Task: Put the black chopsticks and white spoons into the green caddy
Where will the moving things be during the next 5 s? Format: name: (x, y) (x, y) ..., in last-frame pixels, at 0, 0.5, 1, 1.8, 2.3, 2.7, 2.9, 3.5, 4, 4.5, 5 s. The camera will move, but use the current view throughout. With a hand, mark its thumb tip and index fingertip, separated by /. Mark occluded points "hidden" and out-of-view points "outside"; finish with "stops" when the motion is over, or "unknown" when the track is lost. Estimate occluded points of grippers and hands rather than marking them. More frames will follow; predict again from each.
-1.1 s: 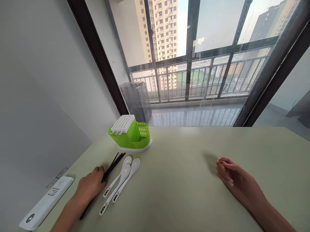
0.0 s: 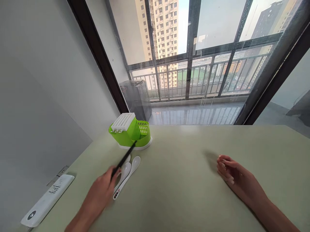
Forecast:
black chopsticks: (115, 171) (172, 185) (181, 187) (192, 195) (186, 193) (185, 195) (186, 195) (184, 198) stops
white spoons: (123, 173) (123, 173) (123, 173) (123, 173) (123, 173) (123, 173) (123, 173) (128, 168) (125, 172) (128, 171) (136, 167)
left hand: (118, 171)/(120, 173) (159, 191)/(167, 188) (176, 189)/(180, 179) (187, 200)/(187, 182) (182, 195)/(184, 187) (176, 193)/(178, 184) (178, 195)/(179, 185) (135, 172)/(128, 164) (129, 176)/(116, 166) (129, 175)/(125, 170) (135, 171)/(134, 172)
right hand: (223, 160)/(220, 160) (203, 166)/(197, 158) (198, 171)/(190, 158) (202, 175)/(190, 163) (205, 169)/(196, 159) stops

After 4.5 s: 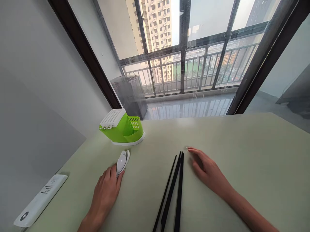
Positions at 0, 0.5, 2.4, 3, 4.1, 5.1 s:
white spoons: (120, 168) (127, 163) (209, 167) (204, 177) (203, 181) (201, 190)
left hand: (122, 171)/(119, 167) (127, 168)/(127, 168) (216, 177)/(205, 164) (194, 198)/(200, 179) (208, 204)/(198, 186) (139, 140)/(134, 130)
right hand: (195, 161)/(187, 152) (193, 160)/(187, 151) (199, 154)/(198, 147) (195, 158)/(193, 155) (195, 155)/(192, 155) (213, 148)/(210, 147)

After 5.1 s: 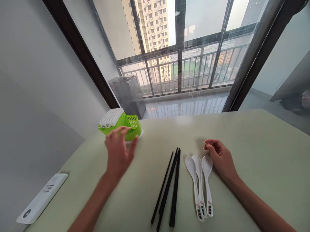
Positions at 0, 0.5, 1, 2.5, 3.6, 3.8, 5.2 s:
green utensil caddy: (121, 126) (123, 127) (157, 123) (189, 130) stops
pair of black chopsticks: hidden hidden hidden hidden (156, 174) (155, 168) (168, 126)
left hand: (136, 137)/(132, 129) (107, 115)/(115, 116) (146, 108)/(152, 111) (170, 169)/(166, 167) (160, 172)/(156, 184) (158, 166)/(156, 179) (155, 156)/(157, 153)
right hand: (207, 144)/(205, 143) (207, 144)/(205, 143) (210, 142)/(208, 139) (209, 143)/(203, 137) (232, 172)/(228, 160) (220, 177)/(210, 169) (165, 110)/(171, 119)

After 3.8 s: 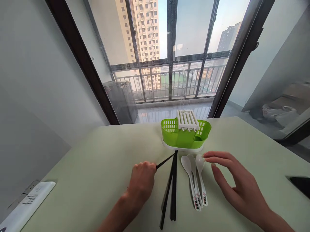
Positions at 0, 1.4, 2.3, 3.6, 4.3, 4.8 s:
pair of black chopsticks: (154, 168) (172, 126) (175, 119) stops
pair of black chopsticks: (168, 192) (168, 192) (168, 192) (166, 177) (145, 168) (137, 155)
left hand: (158, 166)/(156, 178) (154, 156)/(156, 154) (152, 154)/(155, 160) (166, 181)/(164, 178) (147, 164)/(147, 163) (138, 155)/(136, 157)
right hand: (214, 168)/(206, 161) (171, 111)/(174, 119) (175, 100)/(179, 98) (171, 137)/(172, 142) (172, 139)/(174, 145) (172, 139)/(174, 145)

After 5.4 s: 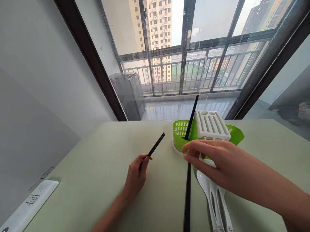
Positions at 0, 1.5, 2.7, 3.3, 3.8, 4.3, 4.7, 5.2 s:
black chopsticks: (188, 197) (188, 197) (188, 197) (183, 197) (179, 196) (170, 188) (168, 174) (169, 160)
pair of black chopsticks: (151, 153) (202, 99) (185, 121) stops
left hand: (148, 158)/(151, 161) (163, 166)/(162, 163) (167, 168)/(166, 173) (167, 168)/(165, 173) (165, 166)/(165, 173) (163, 173)/(171, 205) (170, 191)/(171, 205) (173, 178)/(178, 186)
right hand: (187, 156)/(186, 160) (222, 63)/(227, 75) (189, 167)/(190, 168) (185, 200)/(188, 206) (178, 195)/(183, 201) (170, 189)/(176, 194) (169, 170)/(173, 178) (163, 156)/(169, 151)

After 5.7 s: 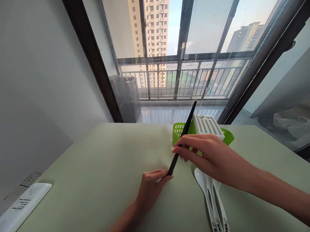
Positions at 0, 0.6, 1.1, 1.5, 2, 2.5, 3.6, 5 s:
black chopsticks: (177, 154) (178, 153) (204, 97) (186, 122) (189, 120) stops
white spoon: (219, 197) (219, 197) (219, 197) (219, 197) (219, 197) (219, 197) (208, 115) (187, 138)
left hand: (172, 176)/(175, 172) (173, 176)/(175, 177) (164, 165)/(161, 161) (165, 165)/(163, 165) (164, 165)/(164, 166) (164, 165)/(164, 167) (165, 166)/(164, 168) (167, 166)/(166, 171)
right hand: (175, 149)/(175, 156) (177, 149)/(177, 155) (223, 103)/(213, 104) (192, 101)/(194, 108) (191, 109)/(192, 107) (223, 165)/(221, 168) (238, 116)/(222, 102) (215, 182)/(217, 179)

